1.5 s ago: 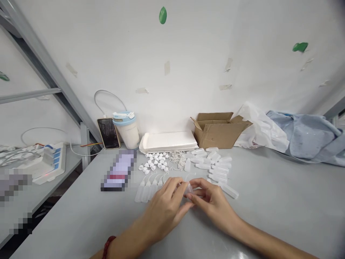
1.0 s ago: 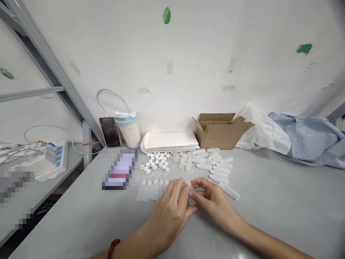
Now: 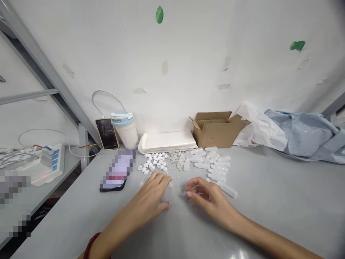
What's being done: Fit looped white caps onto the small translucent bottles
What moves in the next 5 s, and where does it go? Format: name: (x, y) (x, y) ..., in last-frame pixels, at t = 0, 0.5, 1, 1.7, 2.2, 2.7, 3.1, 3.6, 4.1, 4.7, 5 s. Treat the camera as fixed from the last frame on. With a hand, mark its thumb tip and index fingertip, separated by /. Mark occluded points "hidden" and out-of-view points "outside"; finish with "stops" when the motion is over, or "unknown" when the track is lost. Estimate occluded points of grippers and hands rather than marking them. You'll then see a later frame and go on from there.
small translucent bottle: (187, 165) (187, 165) (187, 165) (187, 166) (199, 166) (200, 171) (193, 177) (195, 176) (197, 182) (197, 184) (196, 191)
looped white cap: hidden hidden hidden hidden (167, 149) (169, 151) (183, 168) (187, 170) (193, 175) (194, 176) (191, 180)
left hand: (167, 204)/(175, 185) (172, 203)/(176, 185) (175, 205)/(176, 184) (190, 178)/(185, 171) (170, 148)/(172, 145) (170, 172)/(169, 148) (180, 194)/(184, 163) (183, 204)/(188, 172) (186, 214)/(197, 183) (188, 206)/(199, 189) (188, 200)/(190, 179)
right hand: (188, 193)/(187, 191) (189, 192)/(187, 191) (197, 180)/(192, 175) (191, 172)/(187, 171) (201, 171)/(197, 170) (205, 175)/(201, 174) (200, 184)/(198, 184) (202, 181)/(200, 181) (198, 188)/(196, 172) (198, 184)/(193, 175) (199, 188)/(191, 182)

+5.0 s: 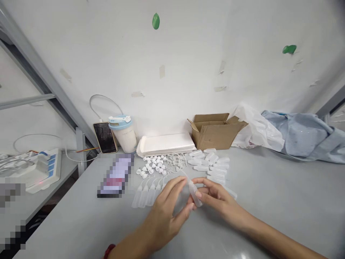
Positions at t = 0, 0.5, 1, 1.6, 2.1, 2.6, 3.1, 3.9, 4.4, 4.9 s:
small translucent bottle: (195, 195) (193, 199) (192, 202) (176, 196) stops
small translucent bottle: hidden (212, 187) (212, 187) (212, 187) (212, 187) (212, 187) (204, 192) (203, 191) (203, 189) (204, 186)
looped white cap: (190, 183) (192, 185) (191, 186) (175, 185) (176, 186) (176, 185) hidden hidden hidden hidden
looped white cap: hidden hidden hidden hidden hidden hidden hidden (167, 157) (171, 162) (177, 165)
left hand: (187, 204)/(189, 182) (188, 206)/(197, 190) (190, 208)/(195, 190) (175, 204)/(181, 188) (179, 207)/(181, 189) (174, 184)/(174, 177) (181, 187)/(177, 178) (175, 180)/(169, 155) (177, 184)/(174, 160) (182, 192)/(180, 164)
right hand: (198, 192)/(190, 185) (193, 199)/(183, 192) (193, 199)/(182, 188) (203, 185)/(200, 184) (206, 184)/(206, 183) (201, 194)/(202, 186) (201, 198)/(199, 187) (200, 193)/(200, 191) (199, 191)/(198, 186) (202, 189)/(196, 180)

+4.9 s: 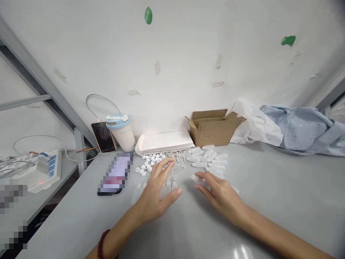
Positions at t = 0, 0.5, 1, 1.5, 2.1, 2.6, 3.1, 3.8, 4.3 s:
small translucent bottle: (200, 182) (197, 182) (191, 192) (186, 201) (188, 201) (189, 198) (190, 197) (196, 186) (197, 185)
looped white cap: (174, 162) (184, 171) (189, 186) (185, 193) (186, 193) (186, 193) (187, 193) (192, 180) (192, 180)
left hand: (180, 189)/(177, 161) (186, 207)/(186, 173) (185, 199)/(190, 183) (182, 195)/(185, 197) (184, 195)/(186, 198) (186, 195)/(185, 193) (189, 197)/(189, 200) (179, 187)/(181, 179) (173, 178)/(173, 165)
right hand: (199, 185)/(194, 177) (200, 183)/(191, 169) (194, 195)/(188, 188) (195, 206)/(185, 199) (194, 202)/(184, 185) (192, 197)/(185, 194) (191, 201)/(185, 194) (195, 186)/(193, 183) (195, 185)/(193, 181)

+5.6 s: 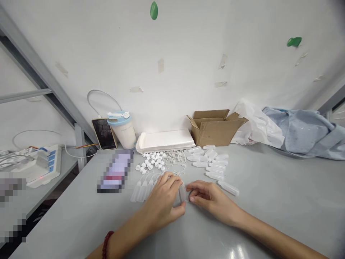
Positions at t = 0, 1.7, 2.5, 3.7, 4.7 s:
small translucent bottle: (215, 176) (213, 189) (194, 186) (194, 186) (194, 189)
looped white cap: hidden hidden (182, 185) (191, 179) (190, 179)
left hand: (181, 201)/(186, 190) (164, 177)/(172, 179) (181, 185)/(181, 184) (186, 200)/(193, 180) (191, 196)/(195, 180)
right hand: (191, 198)/(185, 191) (210, 195)/(211, 192) (197, 189)/(198, 187) (195, 189)/(188, 179) (194, 188)/(191, 180)

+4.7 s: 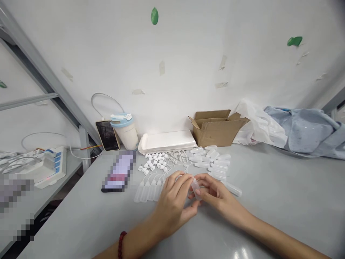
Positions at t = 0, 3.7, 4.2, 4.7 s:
left hand: (193, 197)/(197, 180) (184, 168)/(186, 169) (185, 163)/(184, 166) (170, 164)/(170, 174)

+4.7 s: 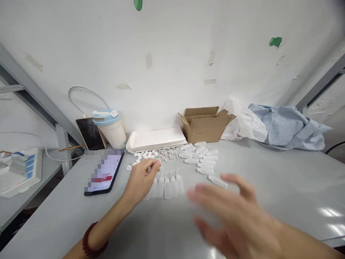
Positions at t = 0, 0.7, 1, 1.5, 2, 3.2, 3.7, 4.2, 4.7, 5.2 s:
small translucent bottle: (218, 182) (205, 181) (188, 190) (188, 188) (186, 195) (189, 185) (187, 186) stops
looped white cap: (160, 165) (172, 178) (177, 184) (180, 184) (181, 191) hidden hidden hidden (184, 177) (184, 177)
left hand: (159, 162)/(159, 172) (172, 179)/(173, 176) (178, 183)/(178, 181) (181, 186)/(182, 183) (185, 193)/(184, 197) (189, 190)/(193, 180) (187, 194)/(190, 185) (187, 191)/(188, 181) (163, 156)/(165, 161) (165, 154)/(167, 158)
right hand: (203, 215)/(193, 203) (210, 185)/(213, 187) (191, 194)/(187, 190) (191, 194)/(184, 187) (188, 202)/(180, 191) (204, 220)/(193, 213) unknown

